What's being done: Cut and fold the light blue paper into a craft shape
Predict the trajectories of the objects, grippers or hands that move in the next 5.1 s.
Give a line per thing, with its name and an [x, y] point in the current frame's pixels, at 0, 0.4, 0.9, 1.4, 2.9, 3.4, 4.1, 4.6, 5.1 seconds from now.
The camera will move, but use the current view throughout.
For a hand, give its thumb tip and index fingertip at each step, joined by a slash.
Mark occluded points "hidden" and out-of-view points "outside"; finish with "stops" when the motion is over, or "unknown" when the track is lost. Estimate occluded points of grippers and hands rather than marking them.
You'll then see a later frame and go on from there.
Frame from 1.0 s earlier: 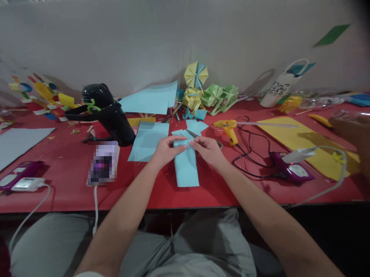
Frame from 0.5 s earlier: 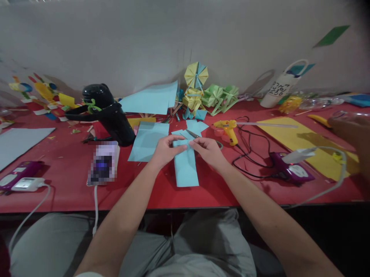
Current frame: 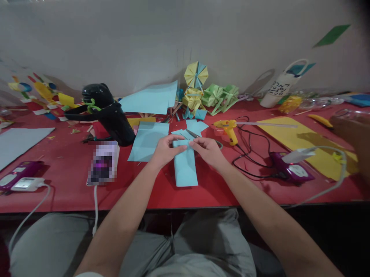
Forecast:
folded light blue paper strip: [185, 162] [185, 163] [185, 162] [185, 162] [188, 155] [189, 152] [190, 147] [193, 144] [195, 142]
left hand: [188, 146]/[184, 140] [188, 146]/[184, 141] [188, 146]/[186, 140] [188, 147]/[187, 139] [183, 141]/[180, 143] [186, 141]/[176, 151] [187, 145]/[180, 151] [187, 145]/[182, 151] [187, 145]/[179, 154]
right hand: [189, 143]/[193, 149] [189, 143]/[193, 149] [189, 143]/[192, 148] [189, 143]/[192, 148] [195, 137]/[199, 143] [198, 135]/[201, 142] [202, 132]/[203, 139] [204, 130]/[206, 137] [206, 129]/[207, 135]

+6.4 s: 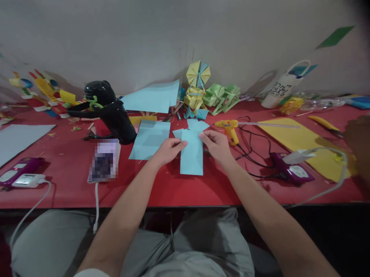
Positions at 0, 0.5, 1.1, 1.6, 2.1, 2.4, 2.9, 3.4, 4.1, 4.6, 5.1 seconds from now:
folded light blue paper strip: [192, 152] [188, 152] [189, 155] [184, 154] [185, 153] [185, 148] [191, 144] [192, 140] [191, 143] [187, 150] [185, 153]
right hand: [200, 134]/[202, 140] [196, 137]/[199, 144] [192, 141]/[200, 149] [191, 142]/[194, 148] [190, 143]/[194, 148] [193, 140]/[195, 144] [196, 137]/[198, 139] [200, 135]/[200, 138] [197, 137]/[198, 140] [195, 142]/[188, 138] [192, 143]/[187, 136]

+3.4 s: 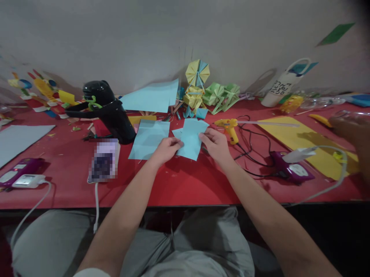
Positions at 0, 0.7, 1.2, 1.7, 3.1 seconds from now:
folded light blue paper strip: [191, 139] [190, 143] [186, 150] [185, 152] [183, 154]
left hand: [185, 143]/[183, 147] [185, 140]/[181, 146] [179, 137]/[186, 136] [185, 142]/[182, 138] [186, 142]/[187, 139]
right hand: [199, 135]/[200, 137] [197, 137]/[197, 139] [194, 142]/[188, 137] [191, 142]/[187, 135] [187, 148]/[190, 147]

